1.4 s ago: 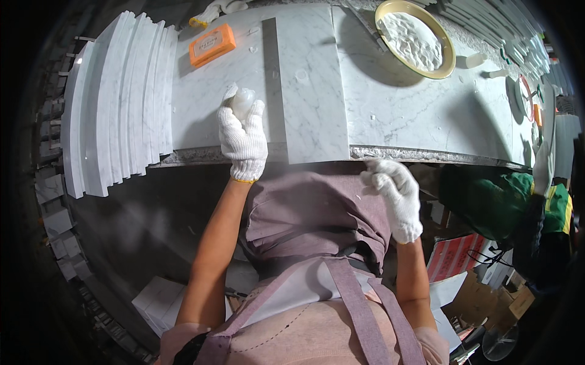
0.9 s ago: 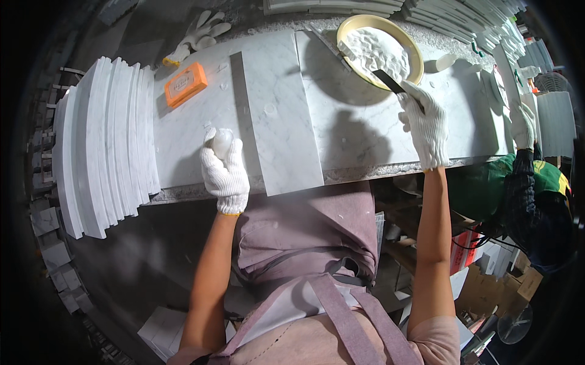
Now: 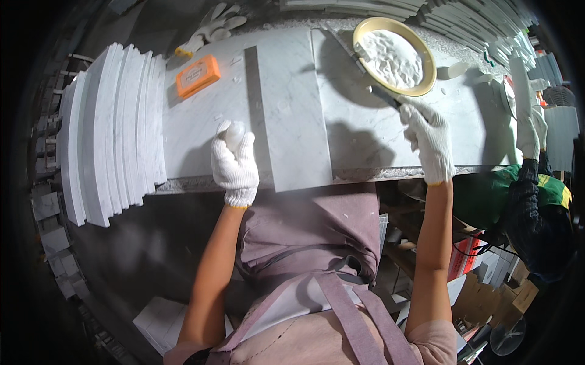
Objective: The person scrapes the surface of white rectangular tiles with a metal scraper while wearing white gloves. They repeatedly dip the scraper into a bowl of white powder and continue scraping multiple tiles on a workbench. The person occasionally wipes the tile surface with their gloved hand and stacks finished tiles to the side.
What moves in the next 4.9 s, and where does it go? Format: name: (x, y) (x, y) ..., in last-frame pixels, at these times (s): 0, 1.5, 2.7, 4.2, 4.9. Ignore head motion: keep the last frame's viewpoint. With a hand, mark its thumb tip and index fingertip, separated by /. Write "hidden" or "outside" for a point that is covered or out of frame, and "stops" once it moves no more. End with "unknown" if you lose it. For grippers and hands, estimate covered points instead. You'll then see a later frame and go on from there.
metal scraper blade: (388, 98) (336, 155) (313, 144) (357, 173) (352, 180)
small translucent squeeze bottle: (234, 135) (237, 132) (239, 132) (253, 140) (270, 141)
left hand: (246, 136)/(223, 126) (251, 131)/(226, 119) (251, 132)/(226, 120) (254, 146)/(241, 125) (251, 144)/(262, 126)
right hand: (404, 106)/(399, 101) (345, 176)/(343, 148) (328, 165)/(318, 144) (359, 192)/(359, 169) (355, 199)/(356, 175)

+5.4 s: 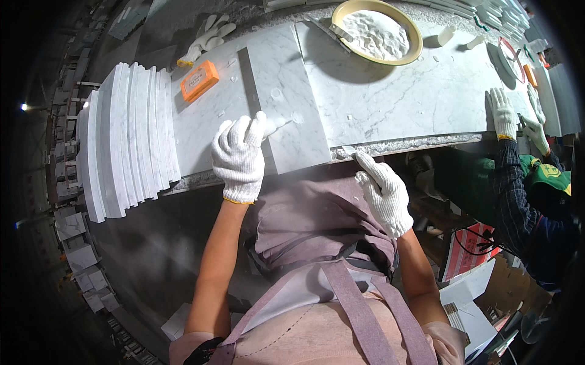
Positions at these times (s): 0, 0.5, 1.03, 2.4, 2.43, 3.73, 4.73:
metal scraper blade: (355, 156) (354, 156) (356, 155) (332, 181) (330, 179) (363, 172) (348, 107)
small translucent squeeze bottle: (269, 127) (270, 126) (269, 127) (197, 129) stops
left hand: (253, 134)/(261, 116) (252, 135)/(261, 115) (252, 136)/(255, 115) (259, 142)/(238, 125) (267, 135)/(246, 116) (279, 87)/(275, 61) (284, 103)/(270, 81)
right hand: (364, 182)/(355, 152) (365, 182)/(356, 154) (364, 179)/(358, 153) (337, 193)/(333, 190) (337, 194)/(334, 191) (364, 188)/(359, 185) (352, 134)/(347, 129)

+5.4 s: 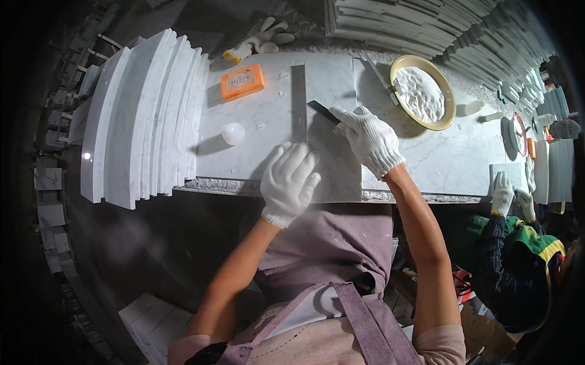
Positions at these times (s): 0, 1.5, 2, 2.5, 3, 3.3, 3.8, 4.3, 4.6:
metal scraper blade: (324, 112) (318, 114) (313, 129) (317, 135) (411, 181) (400, 170) (346, 140) (334, 138) (331, 138)
left hand: (317, 174)/(311, 156) (315, 176)/(313, 157) (313, 174)/(311, 157) (313, 173)/(311, 158) (339, 176)/(327, 148) (338, 141)/(337, 114) (333, 199)/(330, 178) (333, 204)/(326, 181) (333, 204)/(328, 183)
right hand: (348, 128)/(336, 112) (343, 132)/(328, 112) (340, 140)/(322, 123) (348, 144)/(330, 126) (406, 193)/(398, 191) (400, 192)/(394, 187) (365, 159)/(358, 138) (356, 159)/(345, 141) (356, 159)/(344, 140)

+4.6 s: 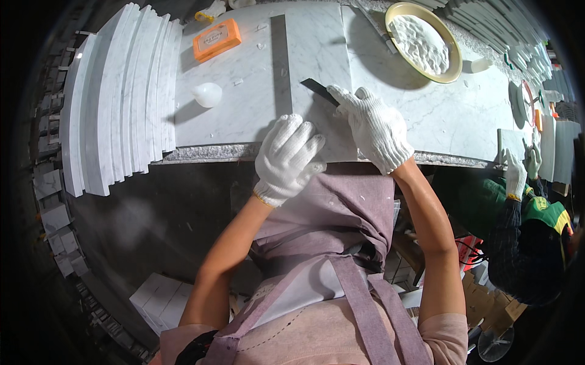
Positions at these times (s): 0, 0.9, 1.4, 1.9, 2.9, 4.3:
metal scraper blade: (320, 90) (314, 99) (310, 92) (392, 112) (363, 177) (381, 174)
left hand: (326, 165)/(318, 140) (326, 163)/(314, 141) (322, 162)/(305, 144) (336, 181)/(336, 149) (293, 6)/outside (335, 53)/(332, 24)
right hand: (350, 112)/(335, 92) (343, 118)/(332, 90) (326, 130)/(320, 94) (402, 149)/(399, 118) (364, 193)/(355, 197) (369, 192)/(369, 190)

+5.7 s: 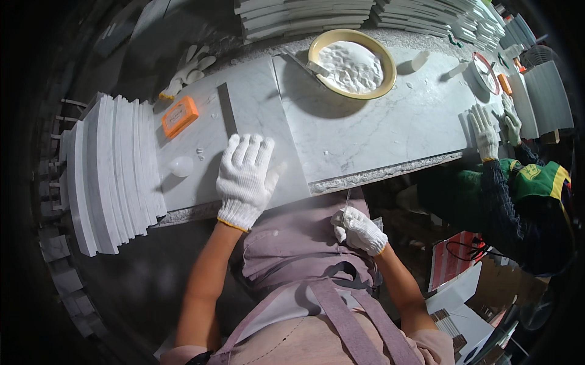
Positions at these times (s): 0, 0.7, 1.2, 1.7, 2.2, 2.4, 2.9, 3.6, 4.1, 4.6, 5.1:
metal scraper blade: (347, 200) (314, 165) (265, 122) (263, 133) (393, 114) (391, 90) (426, 115) (403, 156) (389, 155) (379, 169) hidden
yellow bowl of white powder: (352, 64) (352, 64) (352, 64) (352, 64) (352, 64) (352, 65) (378, 88) stops
spare white glove with yellow cuff: (187, 71) (187, 71) (187, 71) (187, 71) (187, 71) (187, 71) (187, 71) (181, 79) (162, 29) (180, 42) (201, 57)
left hand: (279, 166)/(270, 142) (279, 166)/(266, 148) (281, 204)/(274, 190) (276, 202)/(272, 190) (283, 68)/(285, 67) (301, 51)/(305, 58) (340, 91)/(343, 90) (223, 76)/(222, 68) (149, 41)/(142, 35) (203, 78)/(202, 51) (294, 209)/(289, 178)
right hand: (345, 218)/(338, 219) (331, 183)/(324, 167) (291, 125)/(274, 116) (290, 140)/(274, 130) (383, 128)/(373, 126) (386, 108)/(377, 103) (413, 130)/(408, 124) (395, 171)/(388, 170) (383, 170)/(375, 170) (376, 190)/(375, 180) (338, 219)/(330, 217)

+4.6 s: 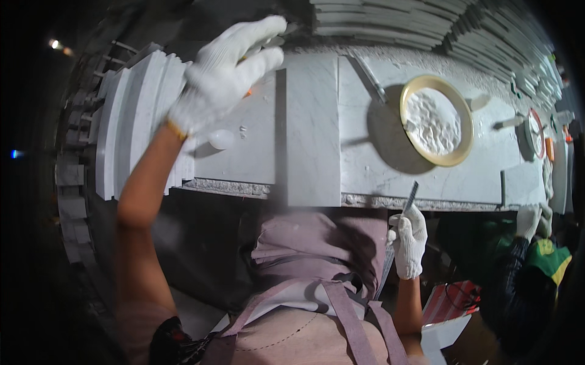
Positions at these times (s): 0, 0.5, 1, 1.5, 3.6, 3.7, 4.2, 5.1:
metal scraper blade: (411, 197) hidden hidden hidden (319, 123) (316, 118) (307, 138) (320, 178)
spare white glove with yellow cuff: (247, 14) (266, 36) stops
left hand: (266, 61)/(270, 33) (320, 212)/(325, 181) (321, 144)/(321, 117) (319, 177)/(312, 146) (290, 184)/(286, 170) (289, 185)/(286, 171) (290, 184)/(286, 171) (286, 181)/(285, 167)
right hand: (402, 217)/(404, 206) (358, 234)/(352, 229) (371, 234)/(364, 228) (364, 235)/(359, 229) (338, 140)/(331, 121) (336, 139)/(327, 119) (328, 150)/(308, 129) (340, 188)/(322, 174)

